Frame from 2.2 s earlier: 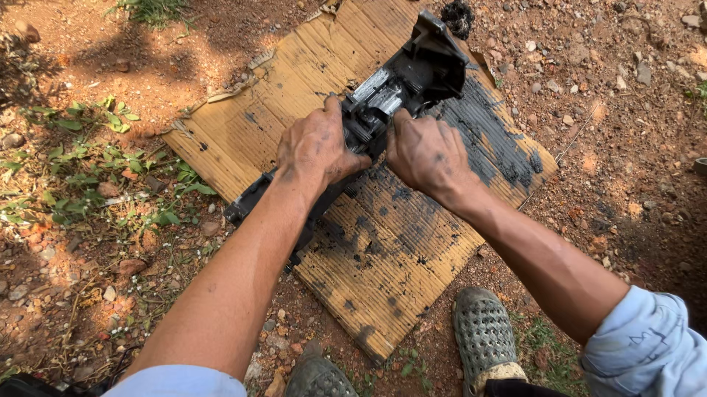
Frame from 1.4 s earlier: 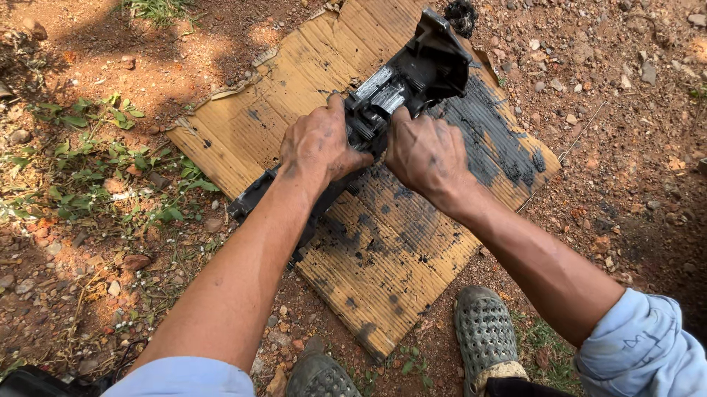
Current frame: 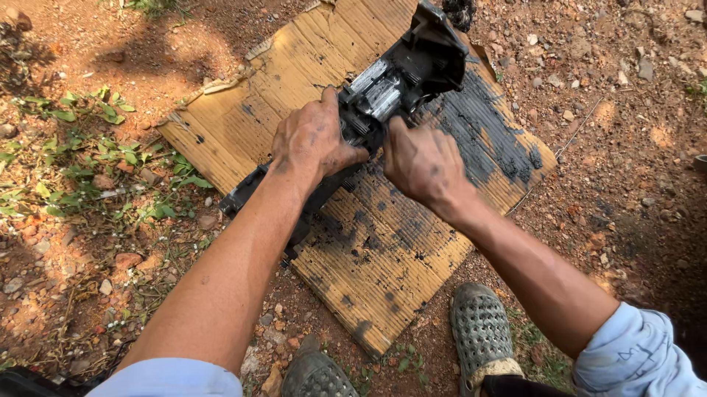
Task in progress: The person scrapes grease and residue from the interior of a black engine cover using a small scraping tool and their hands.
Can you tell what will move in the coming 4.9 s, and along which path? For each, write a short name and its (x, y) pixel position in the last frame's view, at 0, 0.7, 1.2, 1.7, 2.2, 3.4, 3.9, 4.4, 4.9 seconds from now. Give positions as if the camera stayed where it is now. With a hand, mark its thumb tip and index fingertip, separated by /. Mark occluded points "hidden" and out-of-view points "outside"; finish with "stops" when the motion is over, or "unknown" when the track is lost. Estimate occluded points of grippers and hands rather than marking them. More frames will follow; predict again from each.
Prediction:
right hand: (391, 134)/(404, 149) (388, 141)/(402, 153) (387, 132)/(395, 152) (388, 132)/(391, 140) (388, 122)/(388, 133) (393, 152)/(390, 112) (389, 148)/(384, 107) (393, 149)/(390, 114) (390, 145)/(388, 108)

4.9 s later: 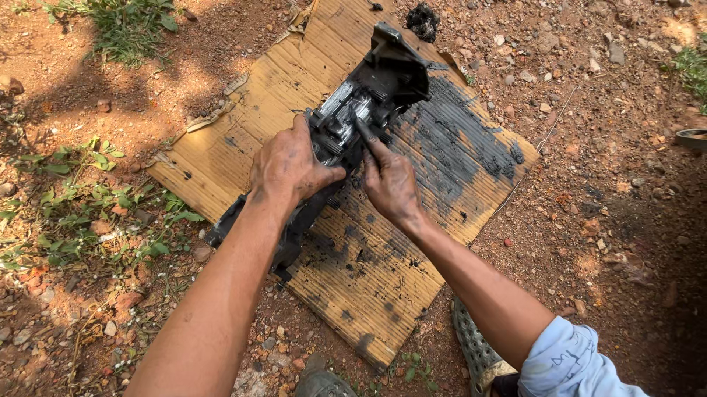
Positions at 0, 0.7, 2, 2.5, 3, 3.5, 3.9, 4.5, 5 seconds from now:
small scraping tool: (366, 136) (383, 100) (386, 88) (363, 107) (368, 103) (372, 99) (386, 88) hidden hidden
right hand: (370, 155)/(363, 121) (395, 106)/(390, 105) (411, 101)/(387, 82) (381, 115)/(365, 104) (397, 116)/(374, 105) (400, 113)/(363, 91) (403, 97)/(390, 86) (405, 91)/(406, 104) (401, 98)/(414, 115)

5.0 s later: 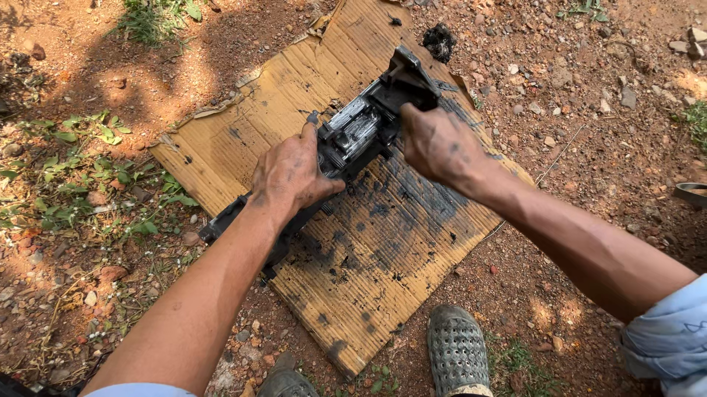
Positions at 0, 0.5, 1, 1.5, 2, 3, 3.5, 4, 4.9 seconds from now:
left hand: (342, 191)/(305, 128) (340, 192)/(306, 127) (340, 192)/(306, 138) (340, 190)/(307, 135) (340, 191)/(306, 136) (339, 193)/(305, 141) (339, 191)/(304, 137) (339, 193)/(305, 138) (340, 191)/(307, 146)
right hand: (409, 121)/(419, 140) (407, 124)/(410, 138) (419, 115)/(421, 130) (414, 118)/(414, 130) (408, 132)/(409, 145) (429, 119)/(429, 142) (414, 135)/(418, 148) (420, 114)/(424, 139) (411, 120)/(420, 146)

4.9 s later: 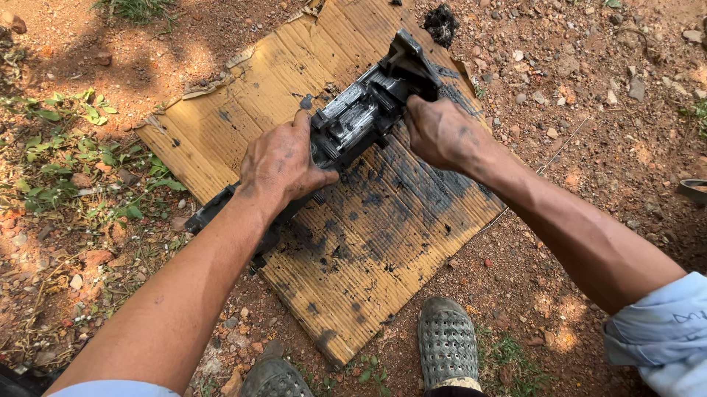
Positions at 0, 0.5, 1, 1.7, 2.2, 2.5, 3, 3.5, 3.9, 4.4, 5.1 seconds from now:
small scraping tool: hidden hidden (430, 98) (431, 89) (430, 88) (403, 91) (359, 93) (372, 89) (405, 86) (448, 82) (448, 112)
right hand: (411, 108)/(419, 136) (414, 114)/(428, 131) (423, 97)/(391, 93) (429, 86)/(390, 86) (430, 89)/(403, 94) (421, 99)/(404, 89) (365, 104)/(354, 78) (392, 88)/(374, 80) (427, 95)/(404, 100) (421, 95)/(405, 100) (422, 120)/(407, 98)

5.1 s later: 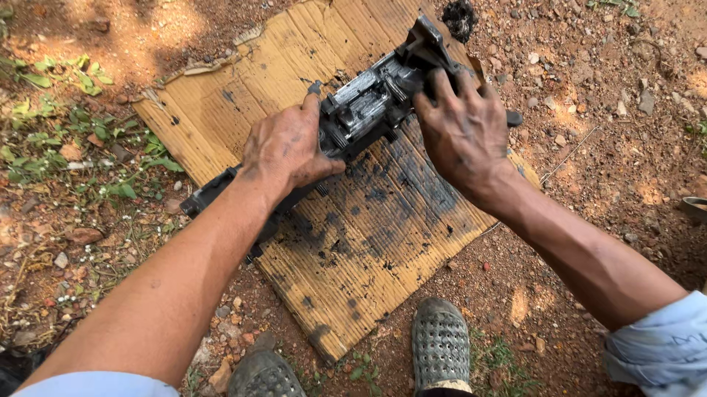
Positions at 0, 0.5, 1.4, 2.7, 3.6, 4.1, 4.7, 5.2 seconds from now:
small scraping tool: (464, 108) (445, 162) (434, 185) stops
greasy black rag wad: (458, 19) (458, 19) (371, 57) (393, 71) (384, 86) (383, 108) (352, 100) (397, 88)
left hand: (342, 171)/(309, 111) (343, 170)/(307, 100) (342, 174)/(309, 116) (339, 168)/(310, 109) (337, 176)/(294, 123) (328, 180)/(270, 129) (321, 185)/(266, 132) (321, 181)/(271, 130)
right hand: (436, 114)/(422, 89) (437, 170)/(420, 155) (387, 93)/(375, 43) (404, 107)/(396, 80) (388, 130)/(366, 99) (387, 131)/(372, 125) (404, 121)/(363, 71) (392, 118)/(375, 96)

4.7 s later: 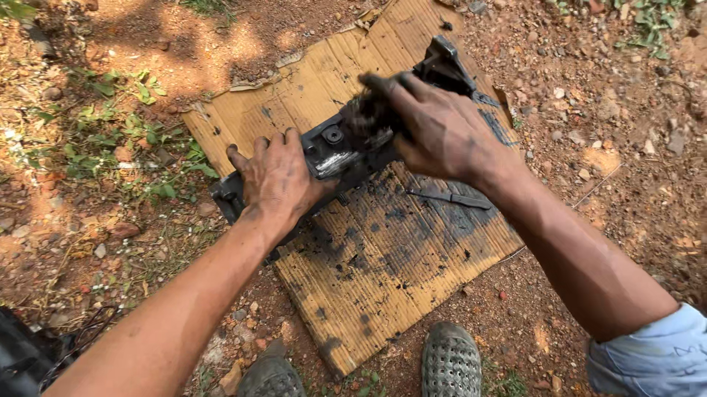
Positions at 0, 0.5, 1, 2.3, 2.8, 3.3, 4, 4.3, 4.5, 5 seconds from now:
black engine cover: (340, 150) (342, 148) (342, 148) (344, 141) (342, 141) (343, 140) (342, 135) (340, 136) (341, 131) (343, 130)
small scraping tool: (451, 198) (451, 198) (451, 198) (451, 198) (451, 198) (451, 198) (434, 203) (437, 159) (417, 143) (392, 164)
greasy black rag wad: (371, 112) (414, 104) (395, 82) (409, 102) (387, 106) (406, 202) (481, 149) stops
left hand: (336, 190)/(290, 138) (337, 187)/(295, 136) (352, 178)/(307, 106) (356, 163)/(328, 104) (354, 160)/(328, 106) (349, 166)/(329, 104) (365, 159)/(346, 95) (366, 154)/(345, 88) (361, 152)/(344, 86) (360, 147)/(347, 84)
right hand: (418, 134)/(383, 86) (408, 130)/(393, 110) (402, 116)/(389, 82) (416, 138)/(383, 105) (385, 140)/(368, 110) (417, 200)/(391, 188) (432, 206)/(433, 183) (440, 160)/(433, 167) (421, 146)/(413, 154) (397, 149)/(388, 158)

